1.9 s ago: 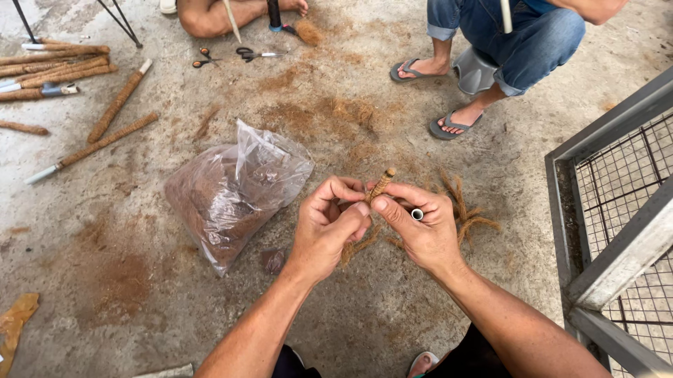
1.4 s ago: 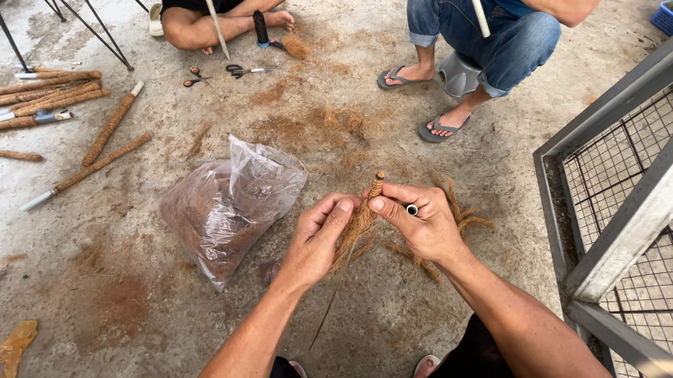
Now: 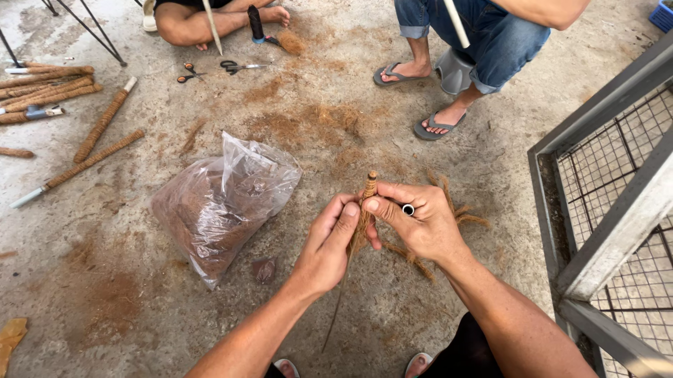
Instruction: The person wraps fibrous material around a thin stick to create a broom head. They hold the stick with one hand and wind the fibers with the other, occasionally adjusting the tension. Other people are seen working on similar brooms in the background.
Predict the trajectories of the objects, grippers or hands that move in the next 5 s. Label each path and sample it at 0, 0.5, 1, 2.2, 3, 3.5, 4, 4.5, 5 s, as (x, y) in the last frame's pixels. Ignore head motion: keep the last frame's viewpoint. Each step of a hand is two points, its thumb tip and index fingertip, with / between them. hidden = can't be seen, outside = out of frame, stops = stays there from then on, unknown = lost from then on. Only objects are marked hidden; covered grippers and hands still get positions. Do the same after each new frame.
thin stick wrapped in brown fiber: (364, 213) (399, 185) (409, 201) (410, 201) (412, 213) (411, 211) (378, 200) (382, 199) (388, 257)
black thread spool with white core: (408, 210) (449, 188) (466, 208) (452, 227) (464, 220) (457, 229) (440, 224) (435, 231) (429, 239)
left hand: (353, 205)/(375, 205) (388, 170)/(409, 174) (401, 211)/(402, 215) (406, 212)/(402, 207) (378, 201)/(382, 174) (403, 220)/(411, 210) (372, 207)/(371, 209) (381, 207)/(376, 202) (407, 260)/(406, 256)
right hand: (368, 205)/(358, 206) (413, 178)/(406, 167) (430, 198)/(420, 188) (413, 215)/(411, 206) (427, 212)/(426, 202) (420, 221)/(418, 208) (419, 216)/(427, 238) (390, 252)/(404, 251) (416, 255)/(431, 248)

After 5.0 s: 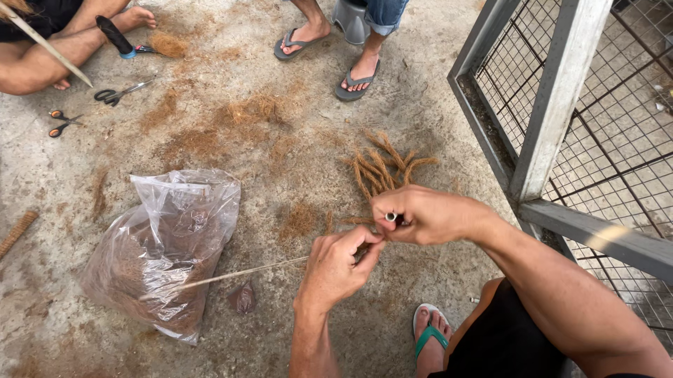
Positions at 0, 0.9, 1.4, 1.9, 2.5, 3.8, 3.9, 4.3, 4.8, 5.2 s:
thin stick wrapped in brown fiber: (360, 250) (330, 209) (327, 209) (327, 202) (358, 252) (319, 205) (326, 206) (313, 268) (372, 246) (320, 213)
black thread spool with white core: (391, 217) (377, 217) (373, 226) (384, 224) (396, 221) hidden hidden hidden (396, 193) (379, 223)
left hand: (379, 246)/(376, 242) (323, 217)/(323, 210) (323, 218)/(319, 213) (329, 213)/(324, 211) (381, 247)/(381, 242) (319, 216)/(318, 215) (326, 215)/(328, 215) (372, 243)/(375, 231) (365, 257)/(358, 256) (319, 223)/(311, 224)
right hand: (384, 237)/(397, 227) (352, 236)/(382, 229) (353, 237)/(378, 231) (360, 255)/(375, 247) (384, 235)/(399, 229) (362, 260)/(378, 252) (366, 262)/(377, 258) (371, 252)/(375, 258) (370, 219)/(405, 209) (356, 238)/(385, 236)

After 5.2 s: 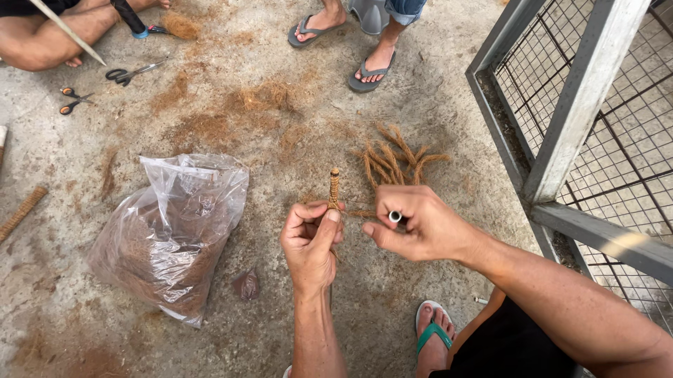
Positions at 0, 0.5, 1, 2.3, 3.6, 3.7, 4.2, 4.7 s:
thin stick wrapped in brown fiber: (334, 205) (347, 230) (383, 244) (384, 251) (361, 212) (361, 218) (364, 214) (370, 213)
black thread spool with white core: (395, 217) (398, 207) (400, 198) (391, 221) (398, 209) (400, 208) (407, 197) (408, 198)
left hand: (333, 214)/(324, 215) (361, 223)/(364, 215) (379, 253)/(375, 251) (384, 260)/(382, 257) (349, 228)/(348, 223) (345, 225)/(354, 222) (350, 215)/(361, 207) (359, 217)/(377, 203)
right hand: (371, 231)/(401, 231) (372, 251)/(377, 248) (382, 226)/(408, 212) (387, 245)/(400, 231) (364, 224)/(351, 220) (366, 224)/(352, 218) (371, 211)/(361, 208) (371, 209)/(362, 210)

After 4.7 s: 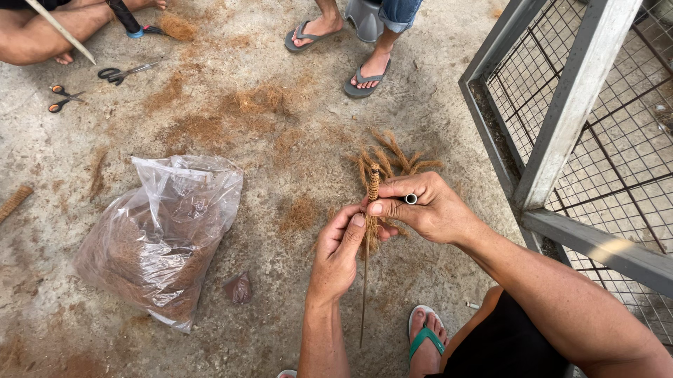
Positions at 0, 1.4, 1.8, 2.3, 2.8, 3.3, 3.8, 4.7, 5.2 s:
thin stick wrapped in brown fiber: (371, 213) (365, 211) (368, 214) (366, 214) (355, 202) (349, 195) (365, 252) (363, 193) (410, 250)
black thread spool with white core: (410, 198) (411, 203) (412, 210) (413, 208) (415, 234) (411, 228) (408, 222) (420, 206) (426, 197)
left hand: (360, 217)/(377, 203) (359, 222)/(374, 221) (359, 226)/(375, 216) (361, 227)/(378, 224) (353, 213)/(366, 207) (349, 209)/(344, 197) (386, 247)/(392, 245) (357, 214)/(360, 199) (400, 258)/(406, 250)
right hand: (373, 209)/(364, 210) (379, 216)/(367, 204) (378, 225)/(370, 217) (380, 216)/(369, 201) (385, 237)/(417, 240) (373, 236)/(396, 235) (398, 242)/(408, 232) (373, 247)/(390, 239) (407, 224)/(435, 210)

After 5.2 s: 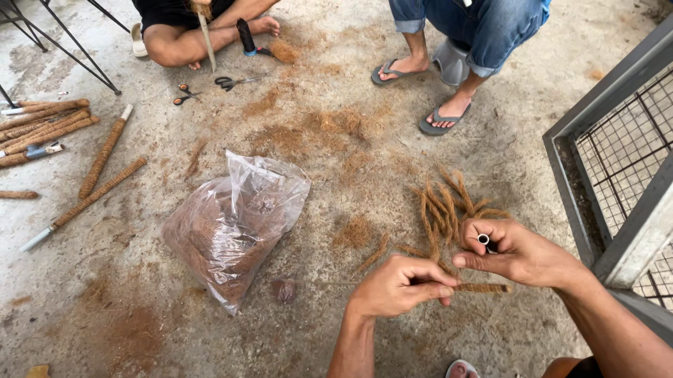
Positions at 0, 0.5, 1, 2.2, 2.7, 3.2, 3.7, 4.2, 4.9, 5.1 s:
thin stick wrapped in brown fiber: (459, 287) (392, 214) (406, 224) (404, 227) (421, 237) (429, 259) (401, 223) (442, 291) (405, 231) (401, 269)
black thread spool with white core: (484, 239) (434, 251) hidden (436, 260) (452, 247) (468, 234) (469, 240) (469, 245) (467, 241) (467, 239)
left hand: (446, 291)/(454, 285) (388, 226)/(389, 214) (399, 239)/(399, 225) (401, 239)/(400, 221) (406, 247)/(411, 236) (418, 271)/(423, 256) (398, 234)/(395, 222) (431, 296)/(438, 290) (403, 241)/(400, 230) (415, 259)/(423, 253)
right hand: (460, 261)/(491, 254) (412, 257)/(436, 258) (420, 263)/(436, 262) (416, 268)/(437, 268) (432, 280)/(440, 277) (448, 250)/(470, 249) (413, 270)/(435, 270) (447, 272)/(476, 261) (414, 277)/(436, 275) (430, 274)/(448, 281)

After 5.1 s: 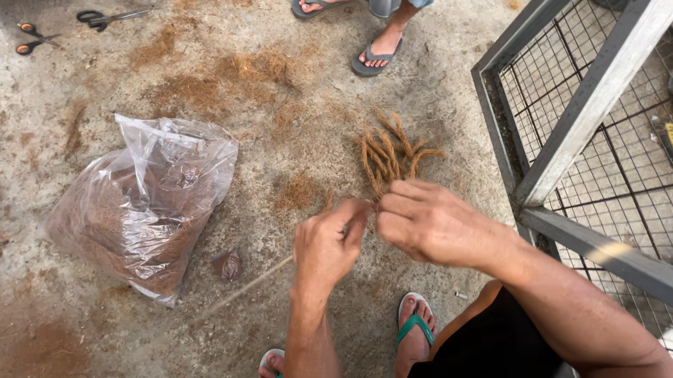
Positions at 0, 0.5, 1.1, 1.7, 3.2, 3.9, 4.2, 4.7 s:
thin stick wrapped in brown fiber: (347, 226) (375, 209) (347, 182) (394, 237) (385, 221) (348, 179) (351, 229) (360, 190)
black thread spool with white core: (413, 183) (412, 180) (413, 182) (414, 185) (410, 179) (397, 207) (391, 220) (400, 186)
left hand: (361, 212)/(369, 204) (366, 222)/(366, 212) (345, 195)/(344, 185) (388, 244)/(390, 238) (378, 231)/(378, 224) (345, 192)/(344, 183) (369, 225)/(375, 225) (353, 201)/(352, 191)
right hand: (379, 227)/(399, 233) (391, 205)/(416, 196) (371, 235)/(387, 230) (395, 216)/(422, 199) (391, 207)/(416, 195) (365, 226)/(386, 221) (379, 229)/(392, 222) (379, 209)/(406, 202)

